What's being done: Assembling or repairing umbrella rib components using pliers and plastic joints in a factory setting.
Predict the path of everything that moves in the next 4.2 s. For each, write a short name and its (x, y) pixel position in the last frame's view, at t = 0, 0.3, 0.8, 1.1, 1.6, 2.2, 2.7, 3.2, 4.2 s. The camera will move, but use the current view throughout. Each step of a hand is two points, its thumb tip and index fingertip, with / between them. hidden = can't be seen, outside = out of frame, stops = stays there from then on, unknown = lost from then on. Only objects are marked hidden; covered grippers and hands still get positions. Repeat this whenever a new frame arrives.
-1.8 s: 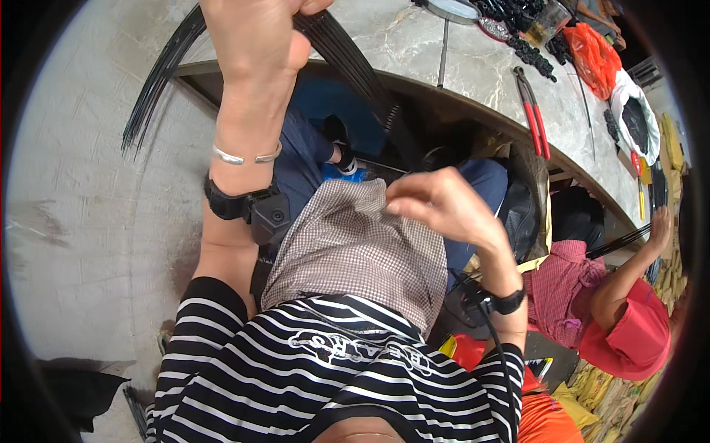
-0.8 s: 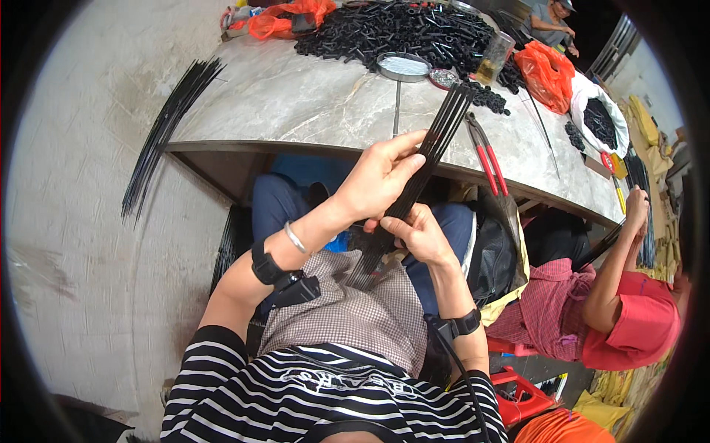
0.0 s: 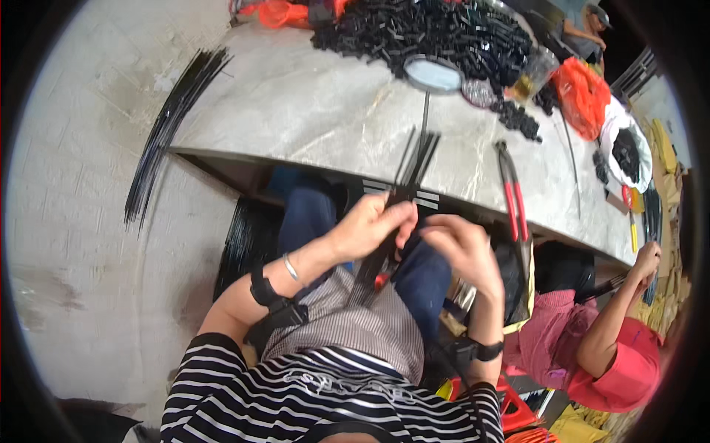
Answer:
bundle of black umbrella ribs: (393, 221) (404, 229) (383, 245) (371, 263) (367, 270) stops
left hand: (417, 203)/(420, 219) (428, 226)/(427, 242) (403, 205)/(411, 220) (400, 208)/(406, 226) (386, 216)/(393, 231) (374, 227)/(368, 224) (370, 226)/(377, 220) (368, 226)/(374, 219) (366, 222)/(371, 217)
right hand: (419, 246)/(420, 223) (440, 171)/(438, 153) (441, 204)/(424, 174) (457, 215)/(447, 205) (366, 262)/(364, 261) (370, 256)/(362, 249) stops

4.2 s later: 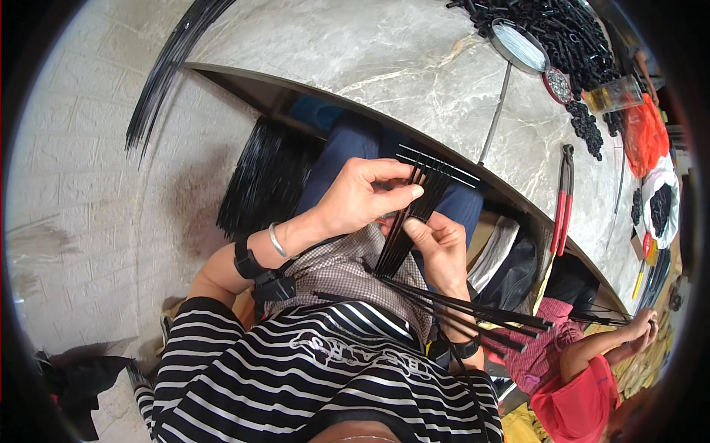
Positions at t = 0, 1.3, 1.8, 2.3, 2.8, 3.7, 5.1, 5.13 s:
black plastic umbrella runner: hidden (452, 29) (410, 144) (411, 134) (418, 136) (421, 140) (422, 150) (422, 150)
left hand: (416, 190)/(423, 185) (439, 32)/(437, 26) (404, 132)/(405, 134) (414, 138)/(425, 137) (415, 134)/(428, 140) (419, 141)/(428, 148) (415, 171)/(431, 160) (415, 171)/(432, 161)

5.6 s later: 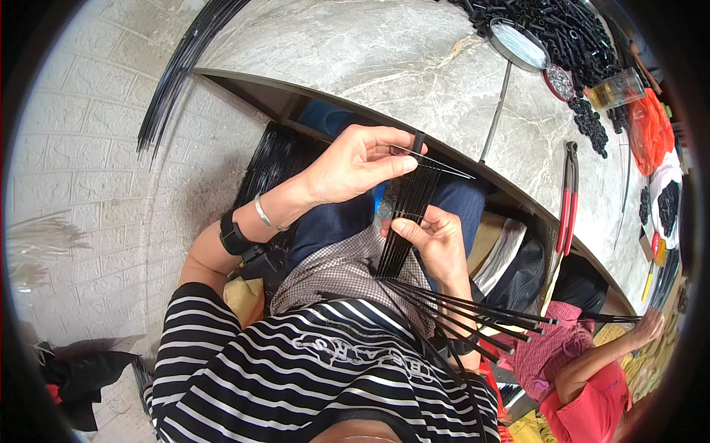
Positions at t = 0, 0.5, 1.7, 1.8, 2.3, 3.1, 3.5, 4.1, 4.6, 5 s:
bundle of black umbrella ribs: (401, 235) (401, 232) (402, 236) (401, 236) (402, 237) (416, 233) (417, 234) (460, 247) (468, 247) (477, 247)
black plastic umbrella runner: (416, 148) (417, 151) (411, 154) (412, 154) (418, 156) hidden hidden hidden hidden (534, 216)
left hand: (410, 166)/(425, 151) (409, 172)/(423, 156) (404, 170)/(419, 155) (402, 168)/(417, 153) (408, 174)/(424, 157) (431, 211)/(427, 200) (455, 192)/(461, 187) (518, 202)/(524, 203) (505, 236)/(525, 190) (504, 232)/(521, 201)
right hand: (395, 222)/(393, 219) (396, 218)/(397, 202) (409, 205)/(408, 197) (410, 204)/(409, 195) (414, 201)/(411, 192) (425, 250)/(434, 252) (443, 244)/(446, 236) (483, 236)/(487, 231) (491, 248)/(485, 247) (488, 241)/(489, 230)

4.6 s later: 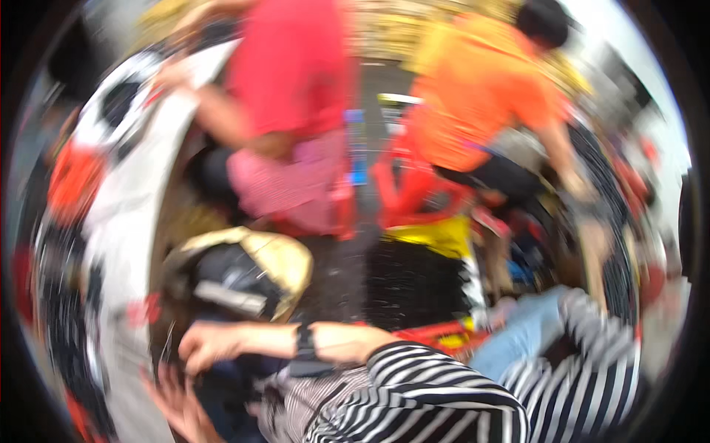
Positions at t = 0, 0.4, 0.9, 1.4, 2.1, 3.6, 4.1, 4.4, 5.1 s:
bundle of black umbrella ribs: (201, 392) (189, 401) (194, 431) (186, 419) (192, 427) (201, 432) (199, 438) stops
black plastic umbrella runner: hidden (146, 376) (156, 412) (152, 397) (158, 409) (165, 417) (170, 425) (172, 428) (176, 434)
left hand: (168, 393)/(146, 369) (161, 410)/(146, 390) (166, 433)/(154, 419) (157, 417)/(150, 403) (160, 424)/(150, 413) (184, 430)/(165, 420) (186, 434)/(166, 422) (187, 437)/(169, 426) (191, 441)/(173, 431)
right hand: (193, 372)/(201, 368) (185, 388)/(182, 383) (194, 421)/(193, 417) (190, 412)/(188, 407) (195, 422)/(194, 418) (199, 424)/(202, 419) (195, 432)/(187, 427) (194, 433)/(189, 429) (201, 437)/(193, 437)

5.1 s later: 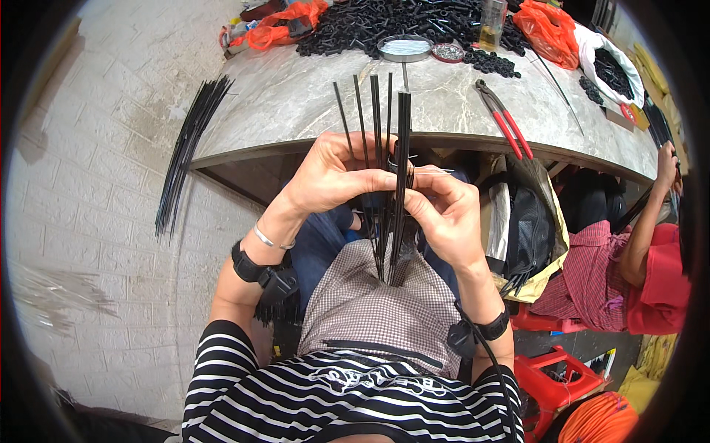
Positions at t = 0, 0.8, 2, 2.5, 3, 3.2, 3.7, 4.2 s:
bundle of black umbrella ribs: (395, 190) (395, 197) (370, 184) (366, 187) (371, 183) stops
black plastic umbrella runner: (397, 158) (400, 159) (381, 153) (380, 154) (390, 144) stops
left hand: (392, 180)/(403, 156) (391, 185)/(401, 155) (375, 178)/(384, 152) (372, 180)/(382, 149) (383, 172)/(388, 142) (383, 171)/(387, 142) (389, 167)/(394, 135) (385, 166)/(396, 136)
right hand: (400, 195)/(396, 182) (404, 198)/(399, 186) (386, 191)/(385, 183) (381, 190)/(384, 180) (388, 185)/(392, 178) (388, 181)/(392, 178) (391, 174)/(398, 175) (390, 182)/(392, 177)

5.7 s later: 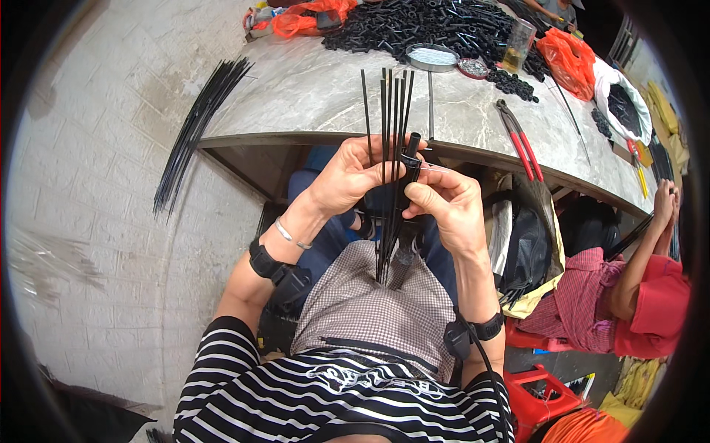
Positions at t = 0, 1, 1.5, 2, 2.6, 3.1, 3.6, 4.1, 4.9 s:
bundle of black umbrella ribs: (393, 186) (380, 188) (386, 185) (417, 173) (384, 171) (332, 98) (430, 136) (435, 133) (389, 115)
black plastic umbrella runner: (413, 150) (398, 150) (403, 149) (433, 139) (386, 98) (408, 112) (444, 140) (443, 144) (394, 120)
red-handled pliers: (520, 140) (520, 140) (520, 140) (520, 140) (520, 140) (520, 140) (520, 140) (520, 140) (490, 161)
left hand: (403, 168)/(416, 143) (384, 167)/(401, 142) (394, 169)/(408, 145) (427, 152)/(446, 146) (396, 112)/(406, 118) outside (409, 134)/(473, 121) (429, 144)/(452, 120) (374, 113)/(412, 122)
right hand: (410, 186)/(409, 179) (400, 184)/(402, 177) (403, 184)/(411, 168) (426, 192)/(399, 218) (433, 218)/(424, 214) (504, 238)/(499, 235) (453, 215)/(473, 145) (445, 166)/(449, 156) (499, 171)/(490, 172)

